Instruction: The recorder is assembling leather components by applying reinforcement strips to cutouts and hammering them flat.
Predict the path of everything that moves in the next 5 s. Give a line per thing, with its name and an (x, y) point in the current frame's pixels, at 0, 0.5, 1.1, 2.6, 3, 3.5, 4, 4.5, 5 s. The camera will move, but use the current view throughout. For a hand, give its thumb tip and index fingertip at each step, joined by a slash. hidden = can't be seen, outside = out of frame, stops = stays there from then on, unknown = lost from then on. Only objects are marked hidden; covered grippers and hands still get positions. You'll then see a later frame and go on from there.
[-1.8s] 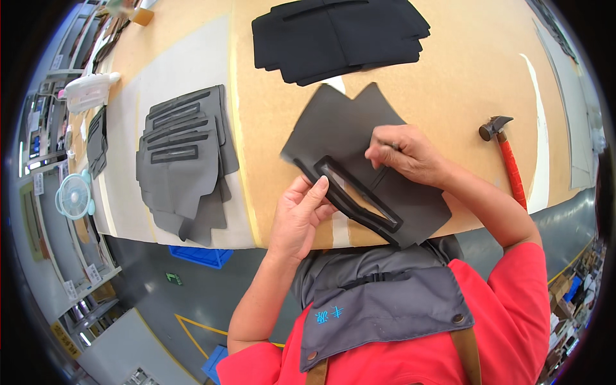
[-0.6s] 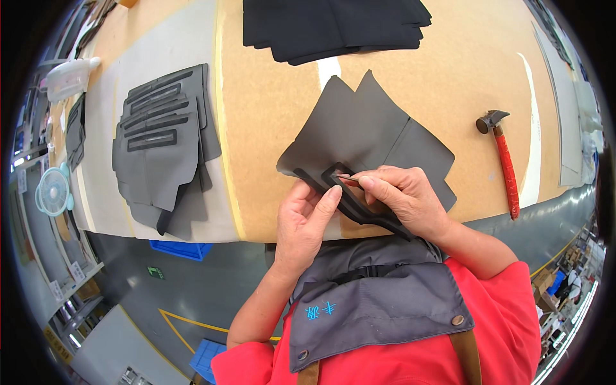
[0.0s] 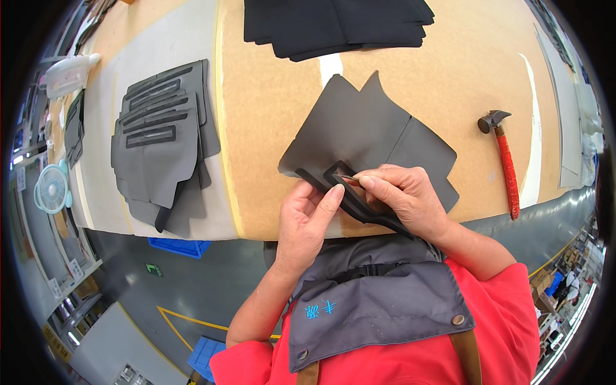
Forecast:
gray leather panel with slot cutout: (372, 153) (357, 147) (356, 142) (364, 147) (356, 128) (388, 155) (391, 158) (369, 190) (368, 193)
metal thread snips: (356, 180) (378, 163) (371, 198) (373, 204) (431, 157) (355, 152) (364, 97) (370, 136) (376, 127)
left hand: (336, 188)/(342, 174) (307, 181)/(322, 182) (312, 187)/(326, 193) (336, 201)/(342, 201) (311, 125)/(304, 134) (284, 153)/(267, 127) (279, 188)/(261, 158) (332, 172)/(327, 159) (335, 176)/(333, 166)
right hand: (367, 178)/(353, 183) (368, 173)/(364, 161) (383, 194)/(374, 195) (380, 206)/(379, 209) (415, 167)/(412, 169) (370, 150)/(359, 144) (371, 132)/(375, 110) (362, 158)/(371, 151) (361, 135)/(357, 130)

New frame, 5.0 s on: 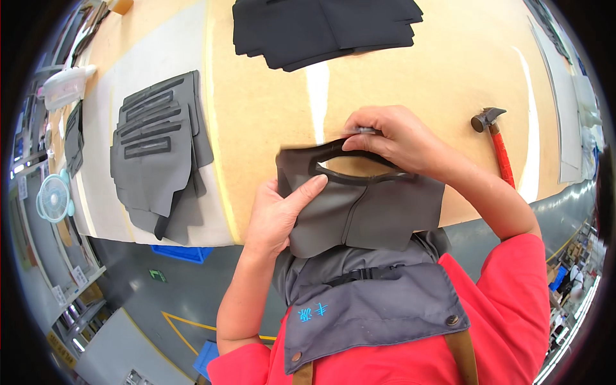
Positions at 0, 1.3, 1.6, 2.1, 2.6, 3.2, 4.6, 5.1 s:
metal thread snips: (364, 131) (357, 169) (358, 169) (359, 170) (364, 188) (359, 189) (421, 61) (421, 61)
right hand: (349, 139)/(345, 134) (360, 173)/(361, 170) (359, 172)/(361, 172) (359, 173)/(361, 171) (371, 188)/(362, 186) (367, 189)/(358, 193) (349, 137)/(351, 111) (318, 162)/(318, 164)

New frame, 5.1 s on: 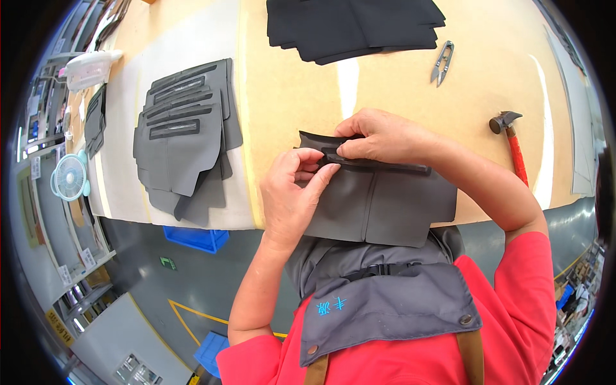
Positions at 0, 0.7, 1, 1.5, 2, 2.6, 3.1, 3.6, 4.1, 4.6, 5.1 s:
gray leather panel with slot cutout: (372, 191) (374, 191) (371, 191) (373, 191) (380, 181) (387, 187) (386, 185) (383, 178) (373, 178) (373, 176) (375, 184)
left hand: (331, 166)/(319, 158) (320, 155)/(315, 157) (318, 154)/(313, 156) (316, 153)/(306, 149) (364, 143)/(348, 122) (404, 161)/(400, 156) (407, 161)/(406, 158) (401, 160)/(402, 143) (391, 181)/(395, 176) (388, 180)/(394, 175) (313, 174)/(274, 138)
right hand: (345, 152)/(345, 156) (360, 148)/(348, 124) (366, 154)/(355, 129) (369, 151)/(362, 128) (452, 153)/(449, 139) (426, 159)/(428, 152) (422, 162)/(428, 155) (426, 149)/(431, 148) (429, 147)/(435, 146) (432, 139)/(440, 134) (353, 142)/(356, 123)

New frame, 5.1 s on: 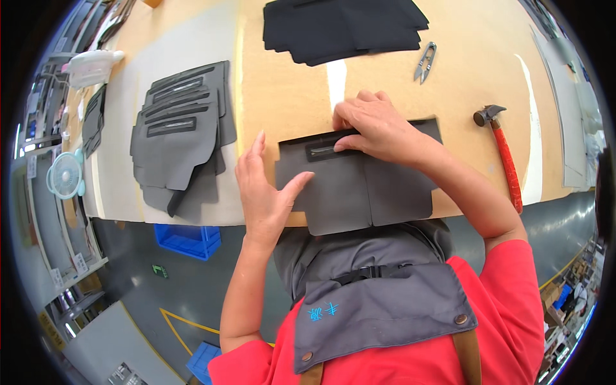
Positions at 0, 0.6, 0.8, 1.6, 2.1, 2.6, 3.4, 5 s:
left hand: (302, 171)/(265, 136) (319, 168)/(313, 149) (312, 164)/(303, 146) (315, 154)/(310, 153) (315, 152)/(307, 148) (318, 147)/(308, 147) (319, 164)/(325, 148) (332, 186)/(351, 162)
right hand: (340, 139)/(343, 121) (349, 122)/(349, 107) (343, 162)/(348, 155) (346, 158)/(334, 147) (356, 168)/(329, 151) (355, 170)/(329, 149) (365, 167)/(346, 150) (385, 175)/(365, 162)

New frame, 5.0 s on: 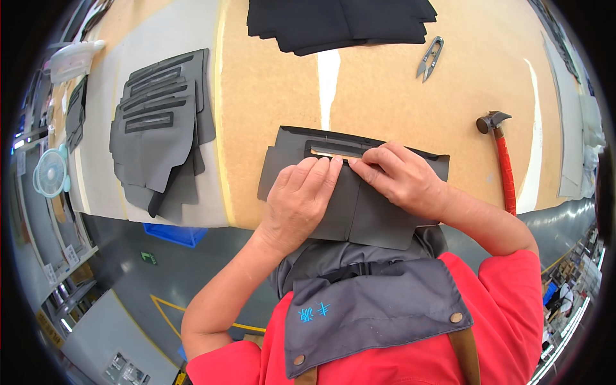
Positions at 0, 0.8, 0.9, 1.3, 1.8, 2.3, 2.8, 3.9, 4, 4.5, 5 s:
gray leather panel with slot cutout: (356, 188) (354, 192) (354, 192) (354, 194) (354, 196) (355, 198) (353, 199) (350, 199) (350, 199) (350, 199) (345, 178)
left hand: (319, 186)/(340, 161) (339, 197)/(355, 169) (340, 198)/(356, 170) (340, 200)/(360, 173) (341, 201)/(362, 175) (340, 204)/(364, 177) (352, 208)/(372, 180) (375, 219)/(392, 191) (375, 220)/(393, 192) (377, 221)/(397, 193) (351, 210)/(381, 195)
right hand: (376, 176)/(355, 163) (390, 186)/(370, 170) (392, 188)/(374, 168) (394, 187)/(378, 170) (395, 194)/(380, 176) (398, 195)/(381, 179) (408, 197)/(394, 180) (420, 208)/(411, 188) (421, 209)/(410, 190) (428, 209)/(413, 194) (420, 186)/(412, 172)

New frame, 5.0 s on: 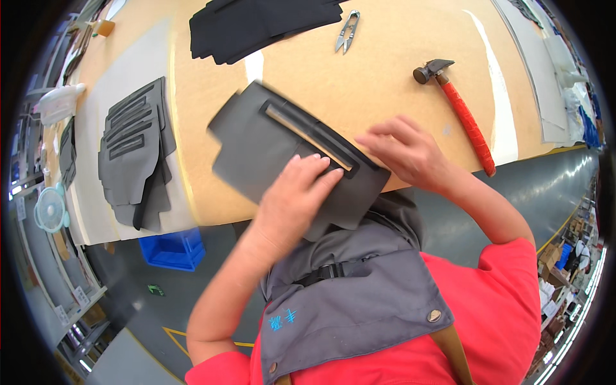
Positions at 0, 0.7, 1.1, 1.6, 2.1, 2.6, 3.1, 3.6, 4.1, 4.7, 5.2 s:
gray leather panel with slot cutout: (294, 162) (268, 124) (271, 122) (269, 122) (271, 122) (277, 122) (275, 124) (271, 123) (271, 126) (271, 132) (274, 134)
left hand: (307, 192)/(333, 171) (234, 107)/(237, 88) (229, 165)/(225, 161) (229, 163)/(225, 162) (228, 162)/(224, 161) (230, 162)/(225, 164) (224, 177)/(227, 160) (232, 187)/(237, 164) (240, 193)/(243, 167) (250, 200)/(253, 171) (254, 204)/(254, 174)
right hand: (374, 155)/(356, 140) (290, 166)/(289, 158) (250, 158)/(253, 152) (257, 161)/(244, 157) (267, 170)/(244, 162) (265, 170)/(239, 161) (262, 170)/(243, 159) (279, 167)/(253, 161) (285, 170)/(261, 165) (290, 174)/(271, 167) (298, 176)/(279, 171)

